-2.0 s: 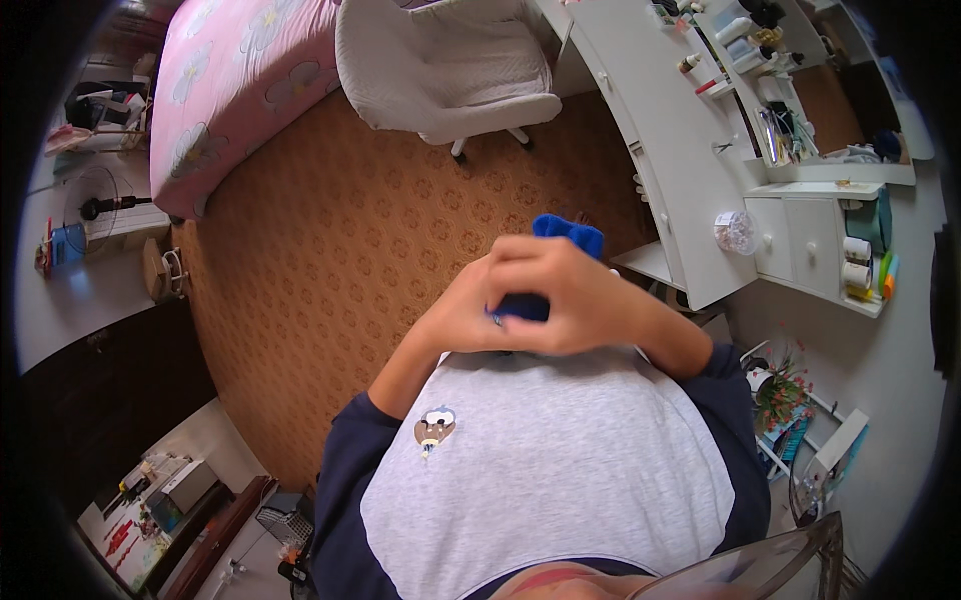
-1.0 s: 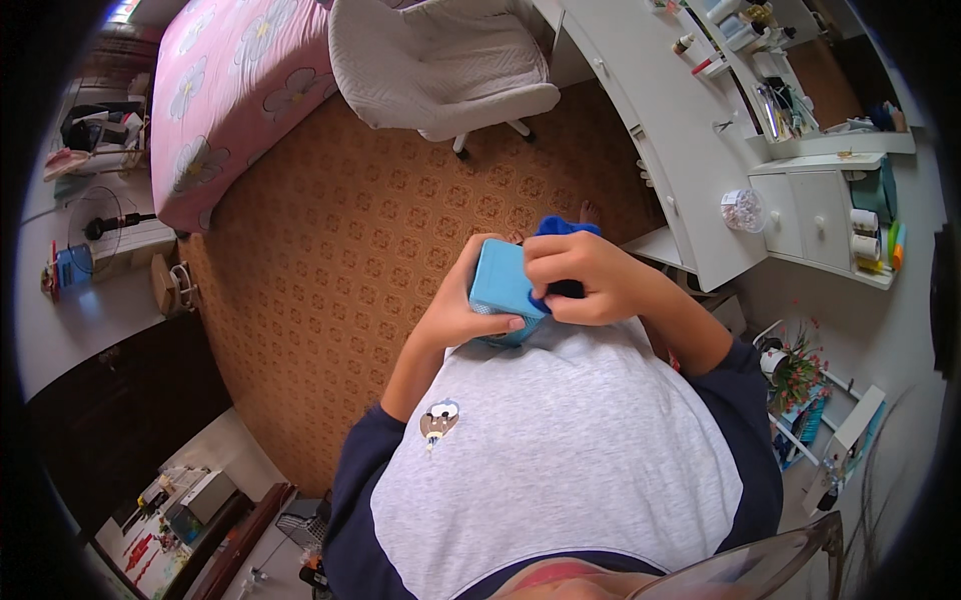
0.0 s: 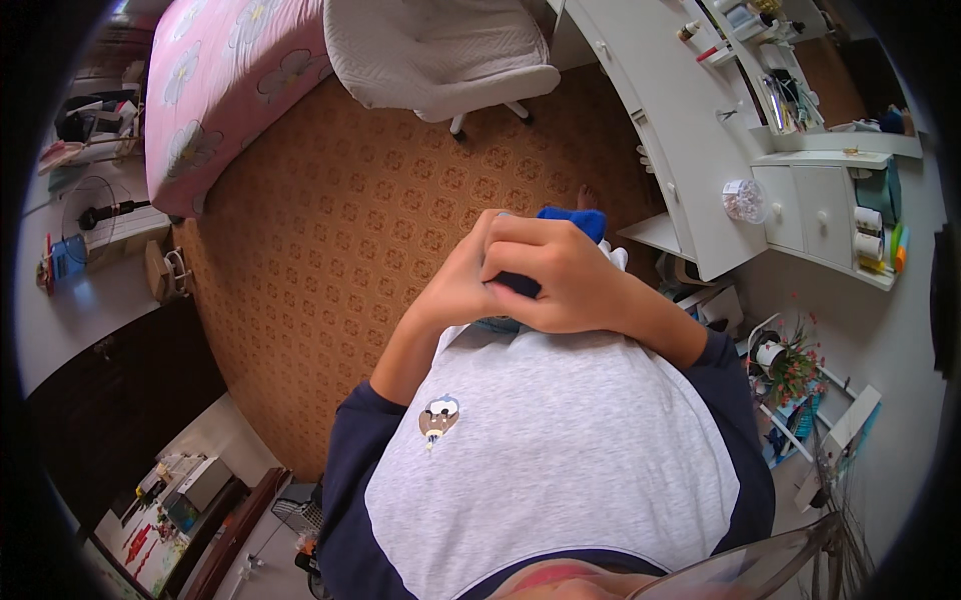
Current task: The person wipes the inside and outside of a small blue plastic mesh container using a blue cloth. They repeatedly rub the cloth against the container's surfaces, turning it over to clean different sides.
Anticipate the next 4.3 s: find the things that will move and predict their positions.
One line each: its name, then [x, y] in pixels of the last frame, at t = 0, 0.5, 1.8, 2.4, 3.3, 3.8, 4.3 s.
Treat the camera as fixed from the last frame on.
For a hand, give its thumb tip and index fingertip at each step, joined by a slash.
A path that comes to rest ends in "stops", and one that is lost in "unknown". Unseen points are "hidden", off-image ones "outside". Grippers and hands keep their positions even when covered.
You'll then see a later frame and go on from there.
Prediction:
light blue plastic mesh container: [499, 321] [497, 268] [512, 265] [518, 269] [516, 273] [532, 263] [548, 258]
dark blue cloth: [553, 243] [547, 267] [577, 268] [592, 260] [577, 246] [582, 232] [582, 191]
left hand: [525, 300]/[522, 225] [518, 308]/[504, 225] [522, 303]/[518, 220] [527, 305]/[522, 221] [532, 309]/[527, 225] [533, 311]/[535, 221] [541, 303]/[563, 216]
right hand: [500, 292]/[499, 280] [525, 280]/[521, 262] [558, 283]/[553, 272] [563, 283]/[558, 275] [551, 285]/[544, 275] [559, 218]/[565, 193] [593, 183]/[606, 150]

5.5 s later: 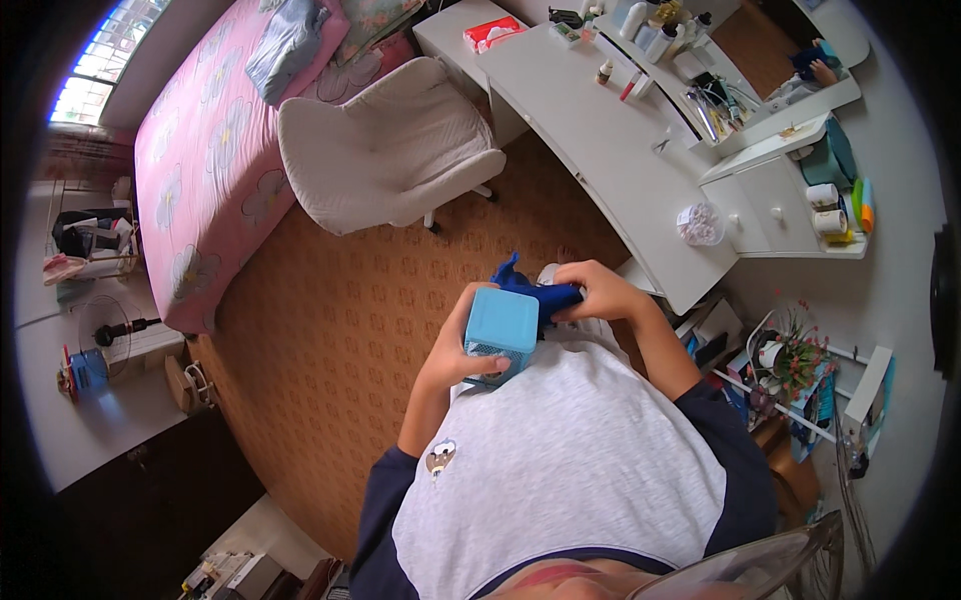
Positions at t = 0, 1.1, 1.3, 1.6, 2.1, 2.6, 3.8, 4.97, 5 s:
light blue plastic mesh container: [499, 333] [494, 373] [489, 377] [478, 375] [507, 369] [513, 336] [580, 286] [473, 377] [473, 378]
dark blue cloth: [538, 294] [498, 322] [510, 345] [506, 373] [500, 318] [539, 305] [608, 234] [454, 336] [456, 336]
left hand: [504, 365]/[498, 288] [504, 402]/[491, 323] [503, 404]/[493, 330] [502, 401]/[494, 330] [510, 398]/[507, 318] [522, 355]/[522, 289] [607, 279]/[607, 217] [488, 389]/[462, 334] [488, 390]/[463, 333]
right hand: [561, 320]/[561, 301] [504, 337]/[492, 315] [529, 363]/[514, 350] [523, 402]/[504, 381] [493, 342]/[490, 309] [535, 333]/[530, 303] [629, 268]/[593, 233] [466, 344]/[445, 326] [468, 344]/[447, 325]

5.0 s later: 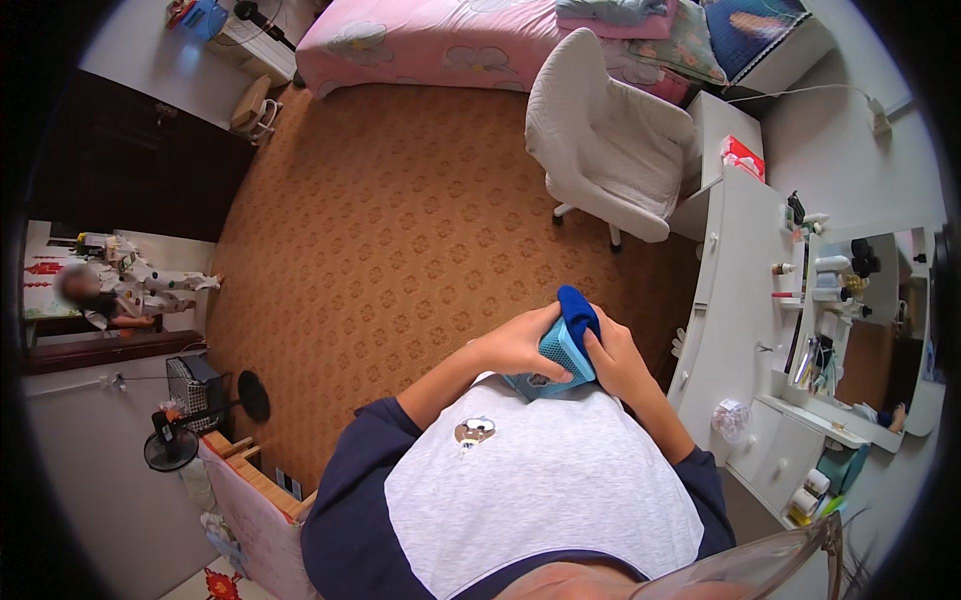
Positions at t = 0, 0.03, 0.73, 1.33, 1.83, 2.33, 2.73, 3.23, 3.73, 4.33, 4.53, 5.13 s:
light blue plastic mesh container: [557, 357] [557, 357] [550, 357] [520, 377] [533, 364] [537, 387] [534, 384] [525, 377] [518, 388] [525, 390] [525, 392] [543, 397]
dark blue cloth: [578, 318] [579, 319] [580, 331] [560, 346] [573, 332] [565, 347] [573, 346] [572, 346] [562, 352] [569, 356] [573, 358] [590, 364]
left hand: [565, 377]/[579, 321] [564, 377]/[579, 322] [562, 378]/[593, 327] [562, 371]/[580, 336] [563, 360]/[571, 306] [557, 381]/[570, 276] [563, 380]/[578, 278] [561, 379]/[585, 281] [553, 376]/[567, 341] [547, 386]/[568, 333] [563, 386]/[580, 348] [575, 391]/[592, 349]
right hand: [583, 333]/[577, 303] [584, 334]/[579, 305] [581, 371]/[567, 337] [548, 381]/[566, 294] [575, 365]/[575, 318] [560, 377]/[571, 307] [565, 375]/[572, 337] [561, 376]/[568, 329] [549, 386]/[557, 346] [557, 385]/[572, 329] [559, 389]/[567, 353] [573, 391]/[578, 356]

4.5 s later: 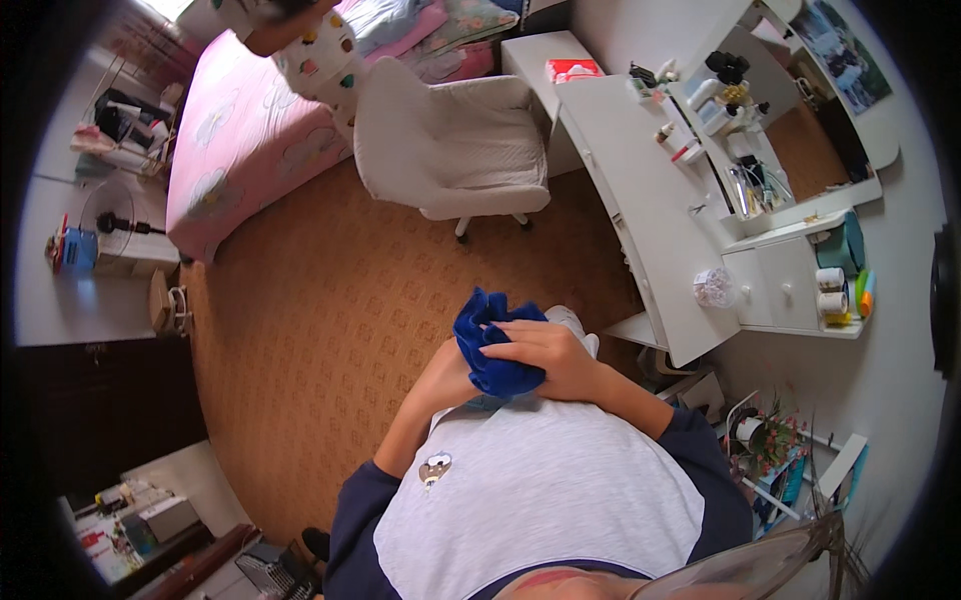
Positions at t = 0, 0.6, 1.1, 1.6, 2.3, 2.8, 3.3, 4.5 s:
light blue plastic mesh container: [486, 399] [507, 393] [540, 366] [574, 359] [604, 350] [615, 332] [622, 337] [629, 327]
dark blue cloth: [499, 345] [521, 340] [555, 314] [584, 298] [632, 301] [633, 292] [640, 282] [649, 283]
left hand: [514, 373]/[509, 331] [529, 369]/[521, 324] [566, 350]/[542, 299] [598, 328]/[583, 291] [631, 330]/[593, 296] [638, 330]/[601, 286] [644, 317]/[607, 277] [652, 317]/[611, 276]
right hand: [509, 378]/[486, 345] [525, 371]/[502, 341] [559, 346]/[528, 285] [595, 333]/[575, 306] [635, 328]/[628, 288] [640, 321]/[618, 259] [647, 310]/[628, 260] [657, 306]/[639, 269]

